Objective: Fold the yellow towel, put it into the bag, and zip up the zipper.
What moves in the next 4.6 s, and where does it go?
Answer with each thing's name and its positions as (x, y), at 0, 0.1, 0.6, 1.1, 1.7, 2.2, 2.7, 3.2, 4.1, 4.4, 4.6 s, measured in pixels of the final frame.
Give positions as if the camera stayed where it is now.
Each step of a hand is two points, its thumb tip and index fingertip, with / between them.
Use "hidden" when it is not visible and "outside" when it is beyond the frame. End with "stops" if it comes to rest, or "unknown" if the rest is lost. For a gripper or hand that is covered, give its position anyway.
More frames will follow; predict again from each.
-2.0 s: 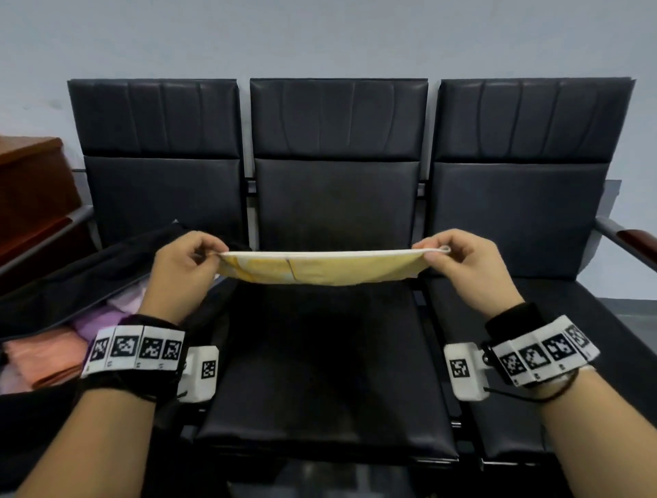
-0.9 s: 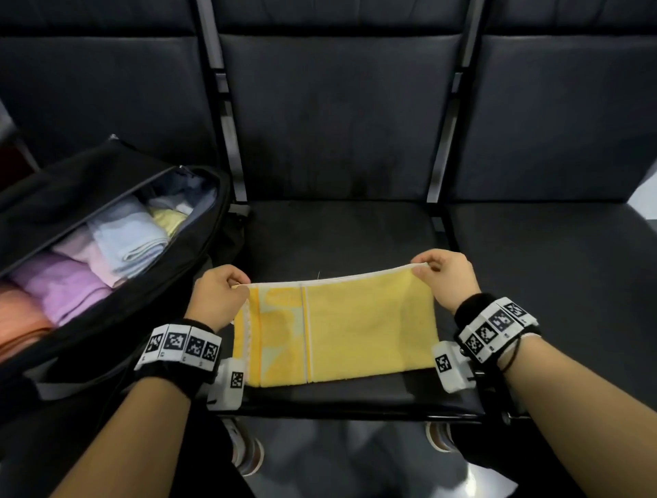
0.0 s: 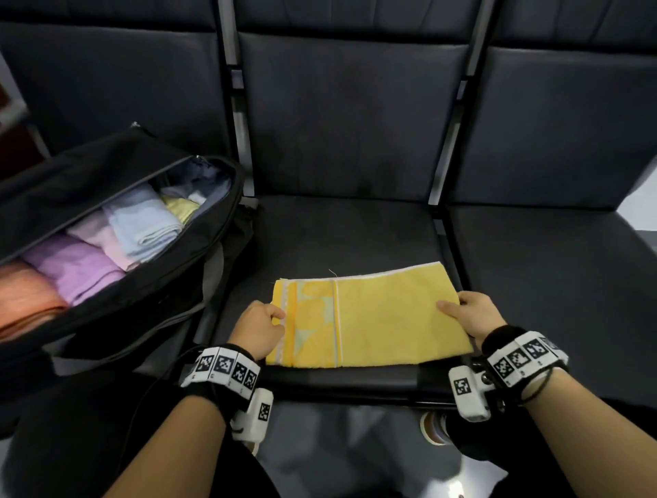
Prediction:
yellow towel: (364, 318) (365, 324) (320, 322) (322, 324) (314, 323) (316, 318) (321, 316) (337, 322) (339, 335) (342, 336) (336, 341)
left hand: (277, 324)/(284, 315) (278, 322)/(286, 315) (285, 295)/(294, 297) (292, 321)/(298, 294) (278, 327)/(278, 302) (321, 367)/(316, 333) (294, 340)/(304, 331) (303, 317)/(300, 319) (303, 319)/(295, 326) (330, 319)/(322, 278) (359, 333)/(353, 277)
right hand: (439, 303)/(444, 310) (441, 308)/(443, 309) (331, 290)/(328, 277) (349, 319)/(342, 302) (340, 366)/(324, 345) (348, 351)/(335, 342) (358, 348)/(351, 335) (369, 312)/(372, 312) (364, 311)/(388, 314) (352, 303)/(374, 293) (340, 291)/(357, 275)

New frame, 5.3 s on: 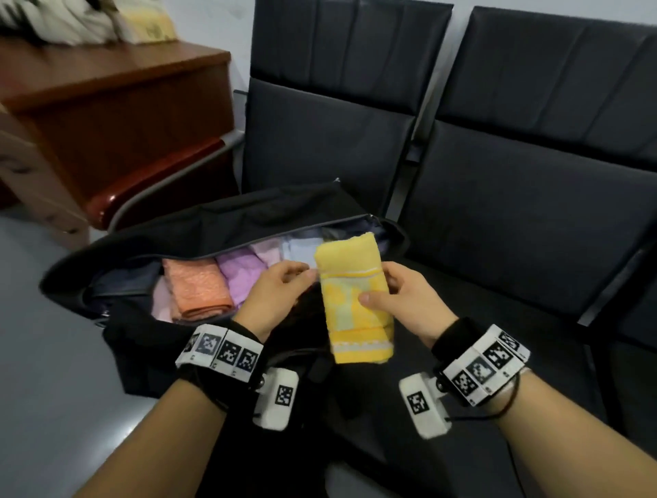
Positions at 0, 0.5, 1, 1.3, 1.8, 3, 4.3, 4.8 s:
yellow towel: (354, 298) (247, 257) (237, 261) (224, 260) (201, 259) (201, 259) hidden hidden
black duffel bag: (226, 282) (226, 282) (226, 282) (226, 282) (252, 278) (262, 261) (244, 280) (246, 275)
left hand: (313, 270)/(312, 269) (212, 225)/(206, 206) (192, 247)/(199, 236) (133, 278)/(140, 270) (108, 321)/(104, 315) (130, 282)/(134, 282) (45, 292)/(50, 284) (223, 280)/(218, 266)
right hand: (360, 298)/(362, 272) (261, 262)/(265, 254) (257, 278)/(255, 252) (238, 286)/(230, 267) (152, 332)/(157, 328) (120, 322)/(147, 294) (242, 248)/(249, 263) (229, 255)/(238, 268)

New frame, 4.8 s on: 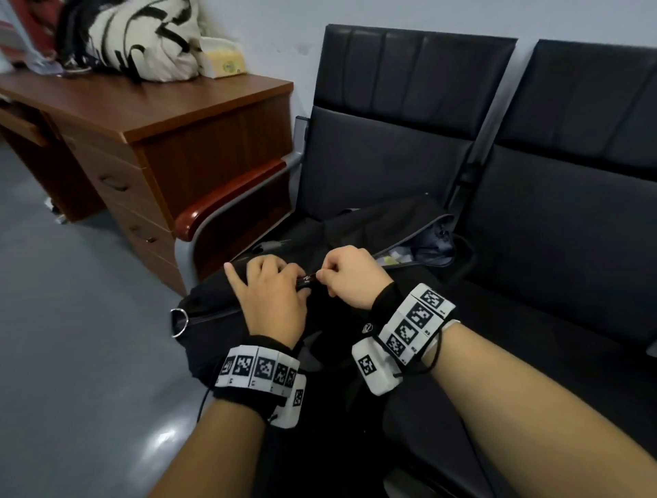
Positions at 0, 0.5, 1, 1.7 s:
left hand: (308, 292)/(304, 280) (296, 272)/(296, 265) (405, 251)/(400, 251) (378, 241)/(376, 247)
right hand: (317, 271)/(325, 283) (434, 239)/(440, 250) (439, 237)/(447, 248) (461, 246)/(461, 255)

